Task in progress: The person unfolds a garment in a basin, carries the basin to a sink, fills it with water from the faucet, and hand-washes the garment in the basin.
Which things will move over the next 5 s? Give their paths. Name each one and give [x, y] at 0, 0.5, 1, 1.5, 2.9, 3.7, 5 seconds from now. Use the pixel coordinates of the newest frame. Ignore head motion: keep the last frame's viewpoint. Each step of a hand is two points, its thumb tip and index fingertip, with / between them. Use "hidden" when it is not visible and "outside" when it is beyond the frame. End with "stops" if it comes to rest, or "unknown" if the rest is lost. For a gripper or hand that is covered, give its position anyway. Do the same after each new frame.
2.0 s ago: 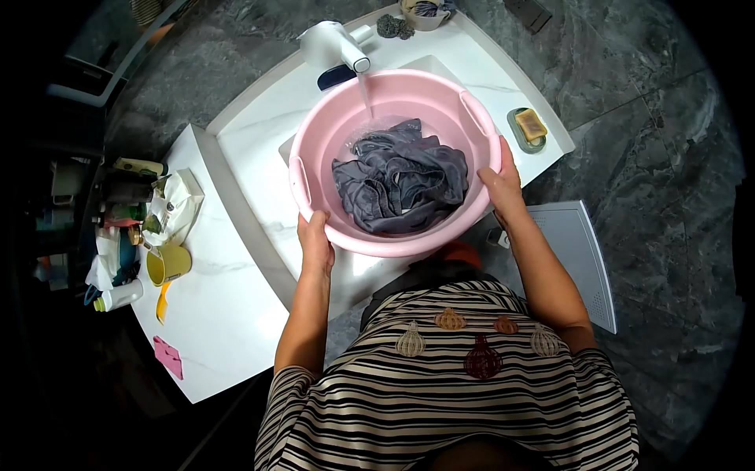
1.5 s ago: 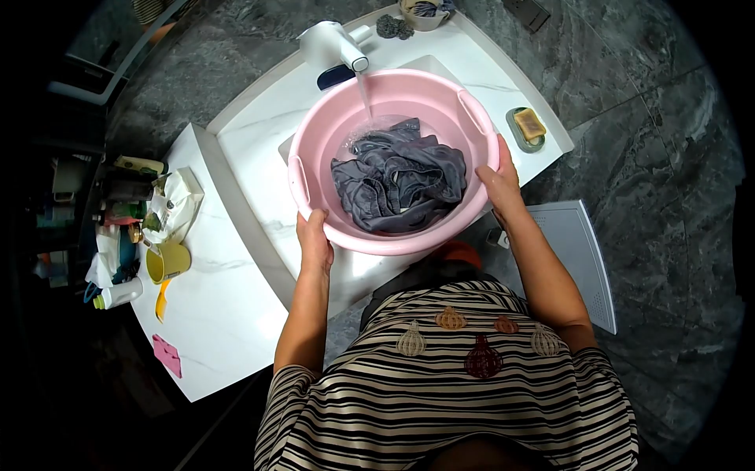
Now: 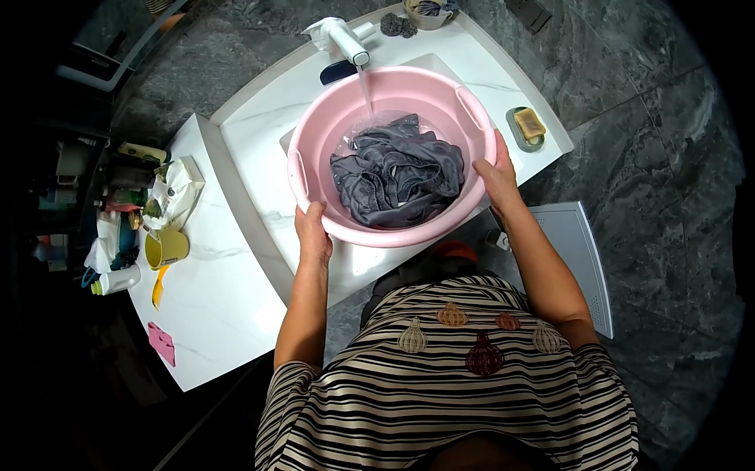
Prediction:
pink plastic basin: [392, 157] [390, 158] [380, 160] [379, 161] [369, 161] [366, 158] [350, 152]
left hand: [321, 204]/[319, 192] [322, 211]/[318, 193] [327, 224]/[320, 210] [289, 205]/[300, 205] [290, 179]/[295, 161] stops
right hand: [476, 162]/[493, 131] [477, 158]/[491, 129] [460, 152]/[460, 145] [464, 154]/[460, 143] [462, 152]/[463, 133] [436, 94]/[447, 73] [372, 27]/[381, 31]

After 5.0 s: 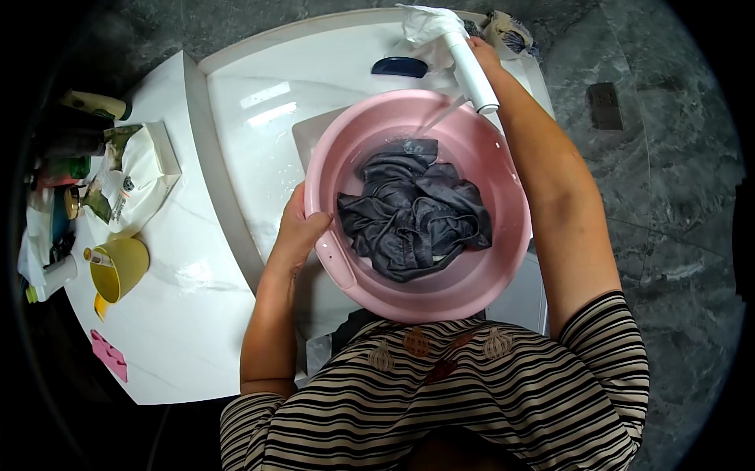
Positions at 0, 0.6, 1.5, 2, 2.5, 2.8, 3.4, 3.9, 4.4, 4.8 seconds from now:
pink plastic basin: [418, 206] [419, 205] [419, 205] [419, 207] [419, 208] [419, 209] [420, 207] [436, 223] [489, 275] [468, 300]
left hand: [327, 216]/[327, 183] [328, 215]/[325, 180] [328, 217]/[325, 181] [328, 216]/[327, 184] [329, 219]/[328, 186] [328, 219]/[328, 187] [335, 224]/[331, 185] [381, 253]/[374, 213] [474, 292]/[473, 272] [455, 288]/[453, 277]
right hand: [462, 36]/[461, 40] [455, 40]/[448, 46] [484, 30]/[460, 34] [485, 31]/[459, 36] [486, 32]/[460, 35] [489, 33]/[463, 34] [517, 168]/[523, 163] [550, 224]/[535, 218] [558, 306]/[552, 299] [511, 323]/[505, 324]

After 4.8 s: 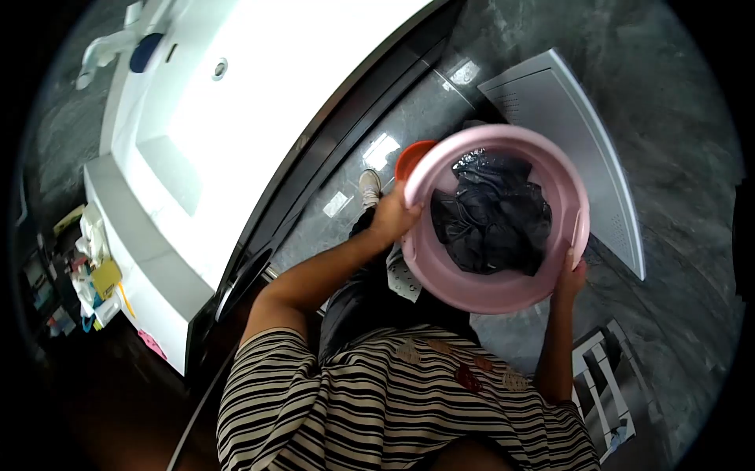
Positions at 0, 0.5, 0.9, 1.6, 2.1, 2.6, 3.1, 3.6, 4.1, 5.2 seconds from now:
pink plastic basin: [495, 218] [448, 206] [432, 186] [437, 186] [436, 200] [436, 200] [436, 200] [436, 200] [436, 200] [435, 186]
left hand: [418, 205]/[412, 187] [404, 181]/[398, 178] [388, 173]/[380, 164] [403, 200]/[402, 192] [344, 288]/[345, 285] [362, 301]/[364, 301] [424, 310]/[429, 302] [445, 306]/[445, 304] [426, 314]/[427, 313] [429, 253]/[431, 243]
right hand: [571, 250]/[566, 252] [508, 225]/[500, 225] [489, 197]/[485, 201] [474, 190]/[484, 179] [390, 293]/[392, 289] [388, 297]/[389, 296] [468, 318]/[467, 314] [460, 325]/[462, 324] [452, 330]/[453, 327] [503, 138]/[498, 135]

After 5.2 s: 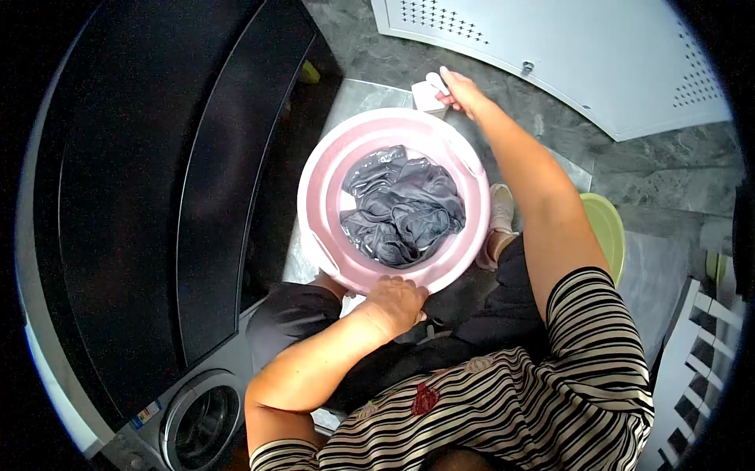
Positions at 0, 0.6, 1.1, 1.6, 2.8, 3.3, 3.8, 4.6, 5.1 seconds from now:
dark gray garment: [402, 207] [403, 204] [404, 204] [402, 204] [374, 198] [359, 183] [337, 177] [366, 170] [329, 185]
left hand: [422, 311]/[419, 292] [401, 263]/[399, 248] [404, 271]/[404, 253] [392, 251]/[393, 229] [310, 184]/[350, 182] [340, 182]/[368, 168] [225, 186]/[282, 144] [289, 181]/[308, 157] [342, 198]/[340, 177]
right hand: [440, 69]/[436, 78] [429, 75]/[421, 82] [428, 78]/[422, 81] [424, 77]/[427, 82] [381, 202]/[383, 185] [326, 199]/[299, 152] [414, 154]/[398, 163] [318, 257]/[305, 215] [339, 222]/[338, 204]

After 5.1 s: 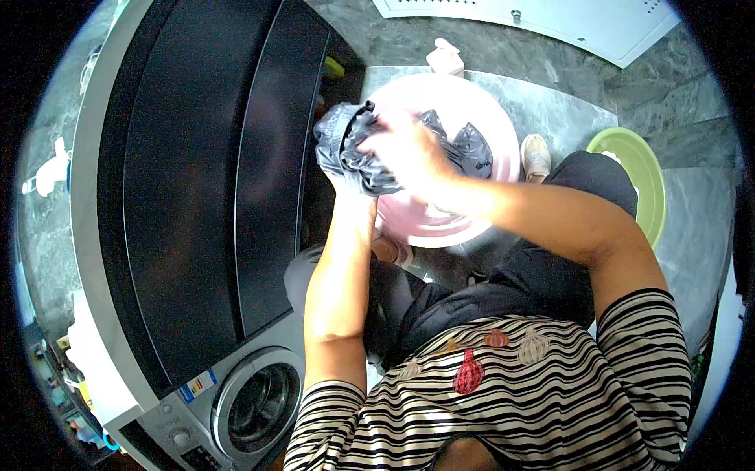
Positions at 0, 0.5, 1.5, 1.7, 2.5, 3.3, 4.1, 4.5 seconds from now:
dark gray garment: [368, 147] [390, 142] [392, 148] [400, 149] [418, 166] [415, 139] [417, 161] [428, 164]
left hand: [376, 130]/[372, 115] [329, 119]/[356, 94] [336, 113]/[357, 102] [368, 122]/[377, 116] [378, 157]/[367, 148] [415, 144]/[395, 124] [363, 150]/[388, 146] [412, 189]/[410, 181]
right hand: [376, 151]/[374, 141] [390, 85]/[381, 92] [391, 177]/[373, 157] [374, 149]/[379, 155] [468, 193]/[476, 181] [376, 85]/[380, 88] [462, 34]/[471, 44] [441, 37]/[444, 46]

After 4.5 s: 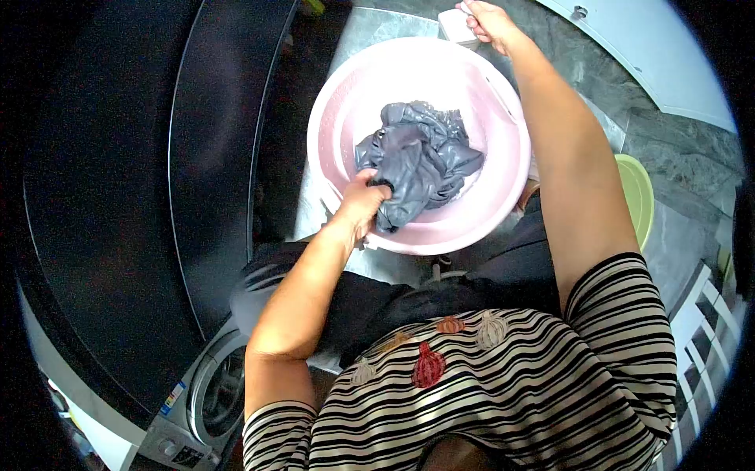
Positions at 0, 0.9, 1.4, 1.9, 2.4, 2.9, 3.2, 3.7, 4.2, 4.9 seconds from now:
dark gray garment: [415, 160] [428, 160] [416, 187] [392, 233] [400, 217] [425, 240] [417, 223] [410, 202] [413, 190] [430, 213]
left hand: [392, 191]/[389, 175] [431, 173]/[431, 172] [363, 144]/[373, 137] [410, 185]/[405, 156] [406, 165]/[427, 135] [388, 155]/[419, 139] [381, 139]/[406, 129] [385, 172]/[411, 149] [439, 196]/[438, 155] [374, 164]/[419, 143]
right hand: [468, 1]/[469, 13] [427, 34]/[432, 31] [385, 155]/[386, 154] [408, 224]/[405, 212] [387, 151]/[388, 136] [377, 175]/[383, 160] [386, 160]/[381, 164] [362, 273]/[362, 261] [361, 222]/[349, 193] [364, 240]/[359, 229]

